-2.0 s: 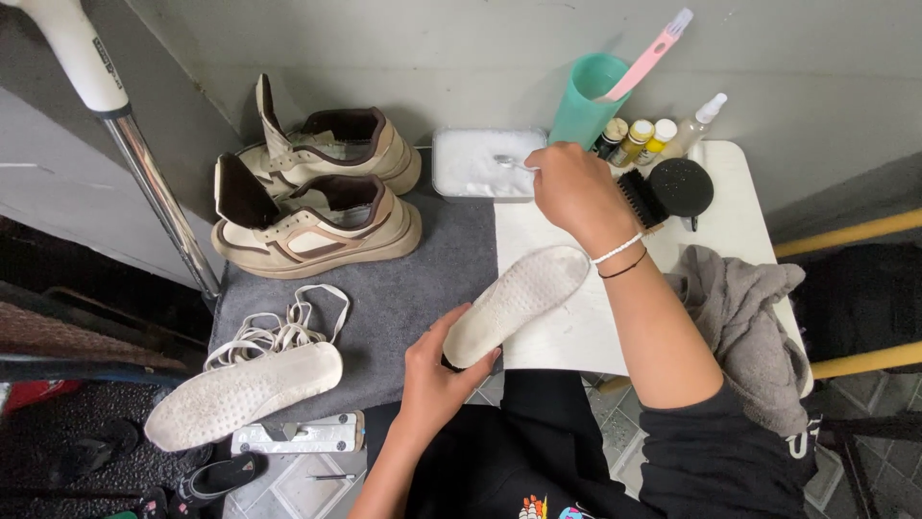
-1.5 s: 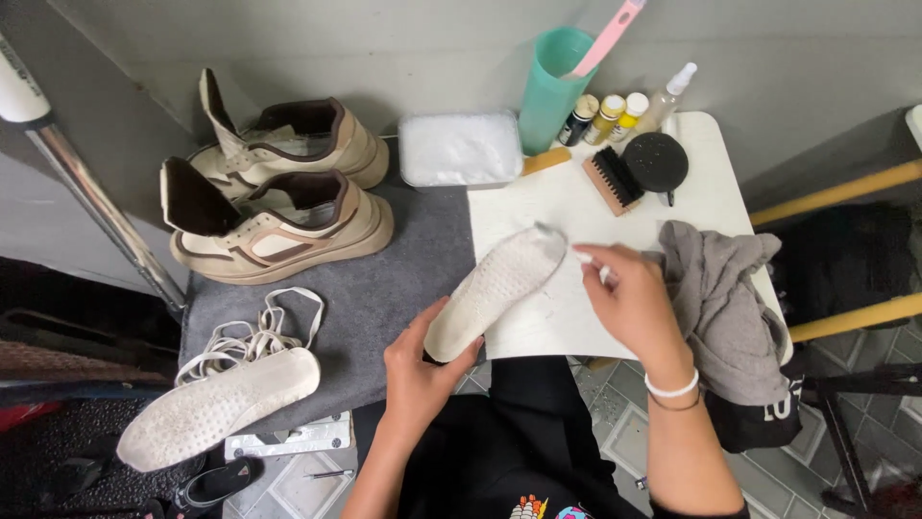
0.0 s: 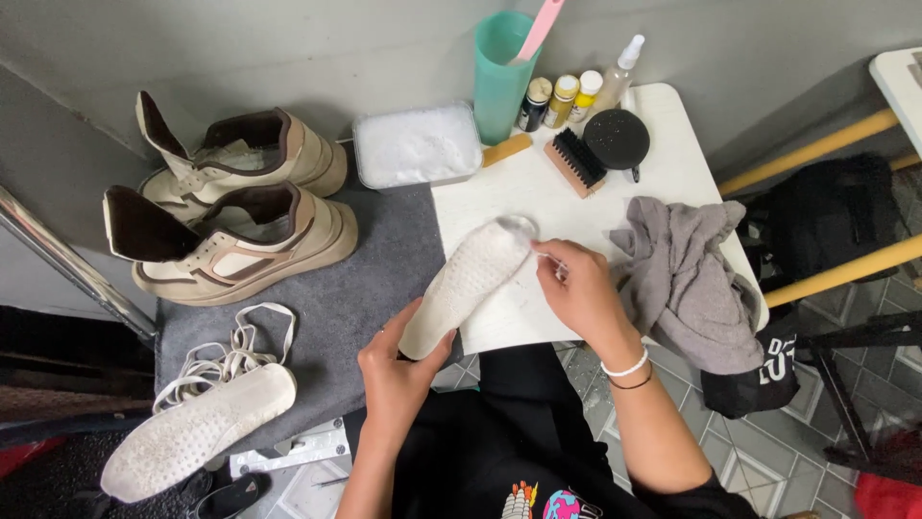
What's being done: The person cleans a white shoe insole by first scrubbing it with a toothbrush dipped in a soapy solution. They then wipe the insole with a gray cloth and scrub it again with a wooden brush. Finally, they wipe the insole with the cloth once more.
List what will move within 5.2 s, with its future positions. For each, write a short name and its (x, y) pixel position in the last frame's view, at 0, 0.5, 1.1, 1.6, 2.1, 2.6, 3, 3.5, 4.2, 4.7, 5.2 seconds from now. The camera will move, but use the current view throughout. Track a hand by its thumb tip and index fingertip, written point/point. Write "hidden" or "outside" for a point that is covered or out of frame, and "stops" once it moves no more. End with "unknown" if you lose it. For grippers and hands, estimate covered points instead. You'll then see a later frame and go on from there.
white shoe insole: (467, 281) (467, 281) (467, 281) (465, 278) (447, 297) (446, 303) (455, 291) (379, 313) (400, 374) (422, 387) (449, 344)
clear toothbrush: (536, 249) (523, 246) (537, 264) (512, 277) (381, 191) (383, 214) (385, 225) stops
gray cloth: (689, 280) (689, 280) (689, 280) (689, 280) (689, 280) (689, 280) (689, 280) (698, 283) (656, 283) (672, 284) (663, 276)
left hand: (450, 336)/(420, 300) (450, 332)/(419, 299) (449, 331)/(417, 299) (449, 331)/(415, 300) (451, 337)/(416, 303) (450, 341)/(416, 307) (443, 349)/(405, 313) (333, 389)/(306, 344) (326, 401)/(343, 353) (349, 343)/(401, 309) (410, 285)/(451, 275)
right hand: (543, 262)/(532, 249) (532, 271)/(516, 257) (550, 289)/(533, 286) (526, 295)/(518, 300) (401, 211)/(392, 205) (385, 232)/(393, 219) (536, 304)/(529, 288) (585, 295)/(580, 303) (481, 308)/(465, 306) (552, 257)/(532, 248) (537, 275)/(527, 271)

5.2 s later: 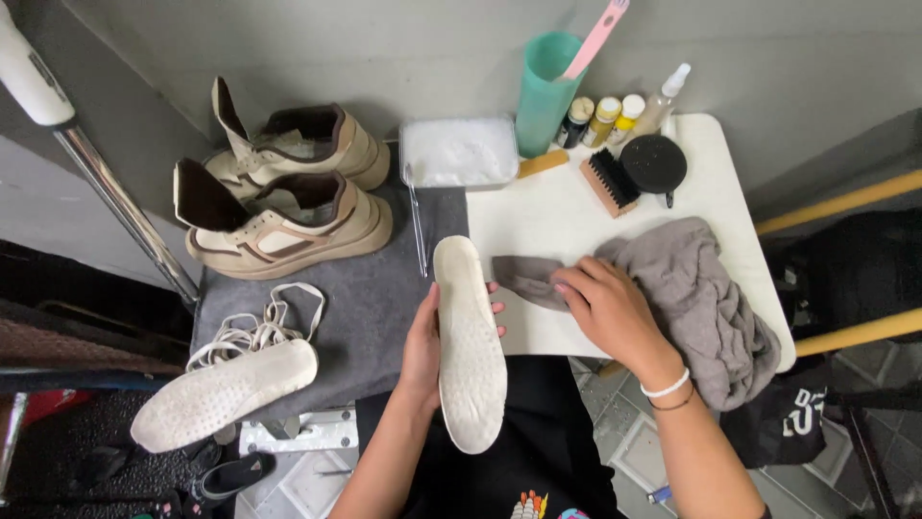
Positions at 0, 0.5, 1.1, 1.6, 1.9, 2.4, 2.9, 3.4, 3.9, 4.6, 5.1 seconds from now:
white shoe insole: (468, 343) (526, 319) (526, 312) (532, 308) (517, 299) (510, 286) (530, 273) (525, 274) (501, 255) (507, 259) (479, 249)
gray cloth: (689, 303) (679, 309) (686, 323) (681, 323) (674, 326) (674, 336) (677, 334) (706, 330) (670, 328) (686, 327) (665, 325)
left hand: (438, 281)/(478, 278) (515, 240)/(525, 221) (507, 231)/(549, 233) (504, 237)/(557, 231) (477, 227)/(521, 217) (446, 216)/(516, 211) (543, 276)/(545, 247) (504, 257)/(545, 257) (465, 241)/(528, 242) (479, 232)/(531, 225) (439, 224)/(503, 212)
right hand: (562, 287)/(552, 283) (524, 254)/(519, 246) (568, 282)/(559, 278) (521, 291)/(509, 286) (519, 350)/(512, 357) (575, 285)/(568, 275) (560, 275)/(567, 280) (587, 239)/(591, 234) (505, 321)/(499, 329) (512, 262)/(509, 256) (547, 324)/(542, 333)

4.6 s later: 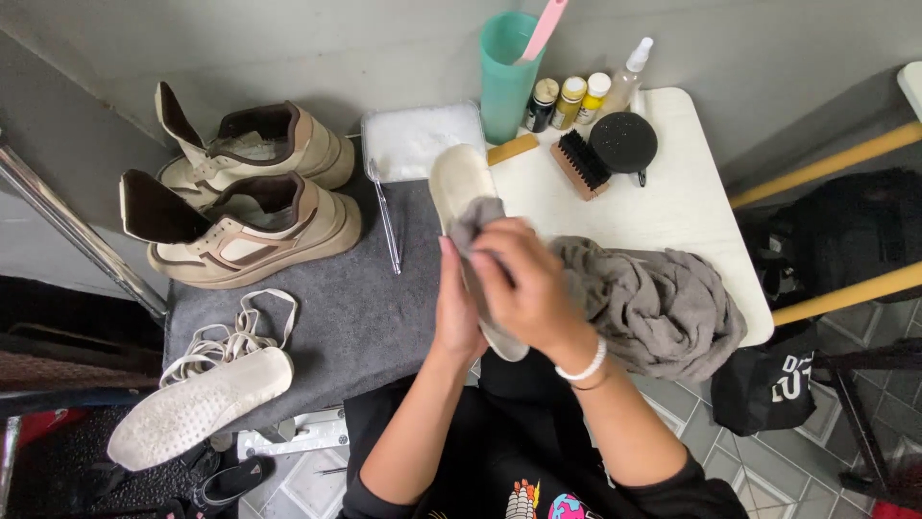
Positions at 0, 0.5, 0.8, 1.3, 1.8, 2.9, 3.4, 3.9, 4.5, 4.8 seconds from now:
white shoe insole: (470, 248) (440, 240) (505, 273) (464, 251) (422, 289) (457, 233) (490, 308) (526, 340) (495, 270) (462, 269)
gray cloth: (648, 306) (632, 303) (660, 305) (623, 301) (629, 300) (622, 313) (630, 289) (605, 291) (615, 297) (634, 301)
left hand: (436, 223)/(494, 210) (394, 218)/(463, 200) (482, 258)/(491, 216) (411, 222)/(457, 206) (394, 250)/(401, 235) (398, 202)/(465, 170) (520, 257)/(504, 259) (441, 228)/(488, 233) (415, 216)/(476, 228) (339, 220)/(416, 221)
right hand: (472, 251)/(468, 246) (515, 311)/(511, 321) (522, 193)/(517, 192) (486, 327)/(492, 348) (519, 322)/(511, 276) (509, 349)/(515, 330) (629, 254)/(624, 265) (461, 276)/(468, 257) (502, 328)/(515, 309) (515, 326)/(538, 309)

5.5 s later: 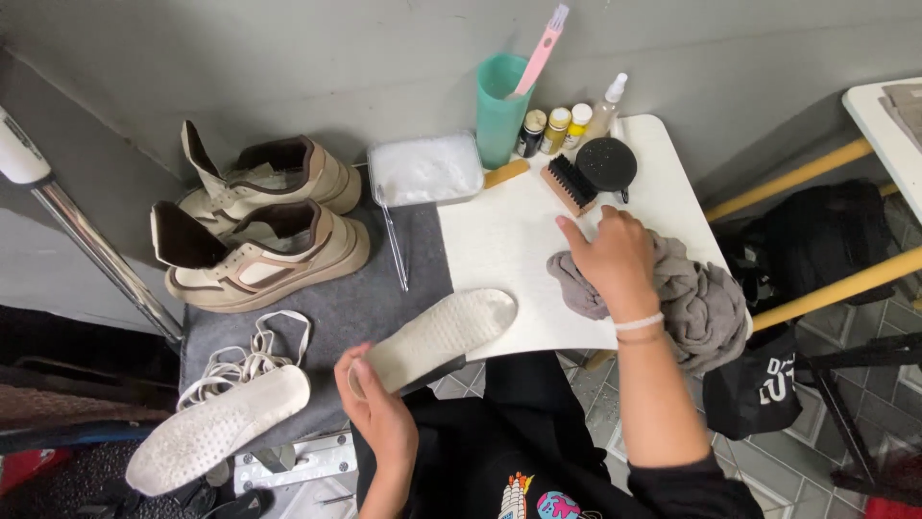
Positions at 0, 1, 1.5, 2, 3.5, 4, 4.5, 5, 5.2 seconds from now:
white shoe insole: (435, 337) (490, 297) (490, 290) (489, 290) (480, 287) (478, 288) (481, 290) stops
wooden brush with black bristles: (569, 185) (537, 252) (530, 246) (522, 252) (496, 286) (482, 287) (483, 279) (491, 258) (500, 242)
left hand: (358, 363)/(370, 352) (483, 341)/(454, 307) (496, 324)/(479, 300) (496, 323)/(482, 299) (496, 321)/(463, 287) (494, 326)/(448, 279) (495, 324)/(449, 288) (494, 327)/(458, 312) (493, 327)/(458, 312)
right hand: (561, 220)/(601, 216) (538, 229)/(549, 211) (523, 260)/(516, 240) (518, 274)/(515, 249) (492, 304)/(487, 285) (477, 304)/(473, 283) (476, 296)/(469, 273) (484, 276)/(472, 254) (497, 255)/(496, 231)

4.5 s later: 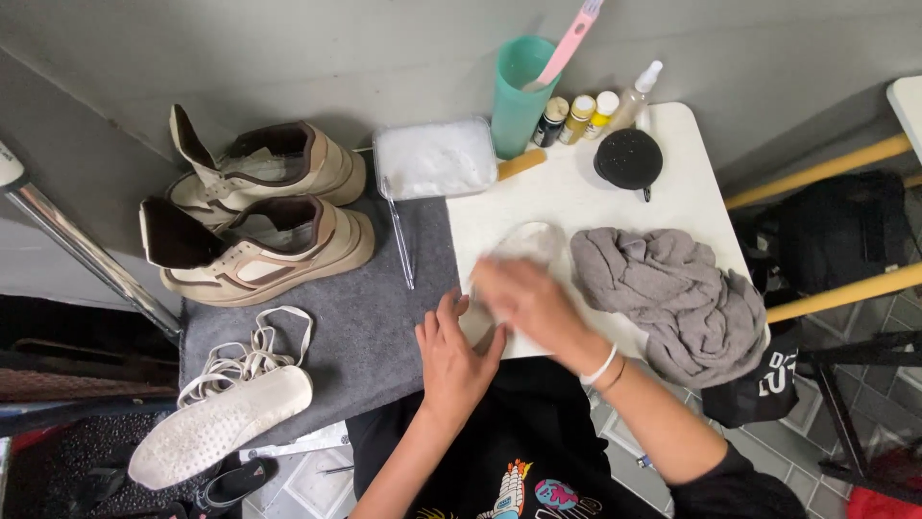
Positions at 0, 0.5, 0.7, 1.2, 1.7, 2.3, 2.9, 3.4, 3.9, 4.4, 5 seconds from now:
white shoe insole: (490, 293) (488, 298) (491, 298) (489, 298) (493, 295) (469, 358) (472, 395) (483, 405) (487, 401) (476, 304) (480, 328)
wooden brush with black bristles: (493, 284) (503, 262) (512, 243) (505, 271) (540, 251) (564, 350) (568, 381) (575, 386) (538, 372) (521, 293) (529, 285)
left hand: (502, 328)/(457, 290) (501, 330)/(464, 314) (501, 330)/(465, 314) (501, 329)/(466, 314) (500, 327)/(462, 305) (467, 387)/(459, 356) (481, 438)/(473, 388) (484, 443)/(465, 388) (476, 422)/(479, 370) (458, 310)/(484, 286) (452, 327)/(502, 311)
right hand: (484, 299)/(478, 275) (493, 278)/(481, 254) (508, 255)/(508, 230) (494, 282)/(493, 267) (528, 254)/(540, 228) (562, 344)/(574, 314) (569, 374)/(580, 342) (577, 379)/(586, 348) (535, 371)/(548, 335) (518, 301)/(525, 266) (522, 292)/(534, 253)

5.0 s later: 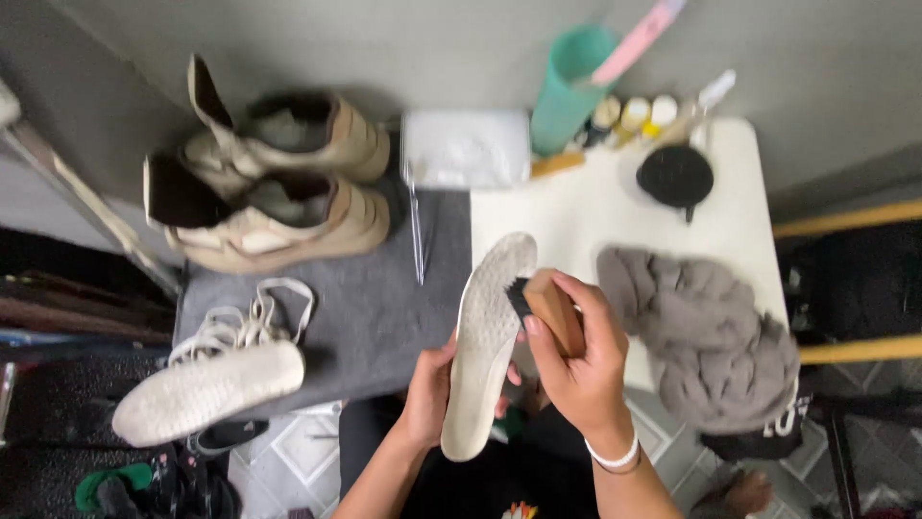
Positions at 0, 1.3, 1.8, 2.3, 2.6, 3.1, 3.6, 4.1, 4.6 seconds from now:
white shoe insole: (486, 343) (467, 458) (458, 441) (462, 451) (458, 451) (478, 438) (467, 407) (475, 402) (473, 384)
wooden brush with black bristles: (546, 313) (501, 400) (493, 389) (505, 402) (497, 407) (531, 396) (520, 351) (530, 346) (502, 376)
left hand: (457, 339)/(512, 327) (456, 419)/(488, 436) (446, 403)/(475, 423) (447, 418)/(476, 423) (451, 408)/(473, 423) (470, 394)/(495, 414) (461, 355)/(492, 377) (465, 365)/(496, 376) (458, 355)/(493, 346)
right hand: (537, 319)/(557, 280) (494, 395)/(502, 378) (490, 385)/(495, 370) (498, 405)/(507, 373) (489, 404)/(488, 390) (524, 396)/(525, 377) (511, 347)/(500, 325) (528, 340)/(534, 319) (495, 379)/(509, 356)

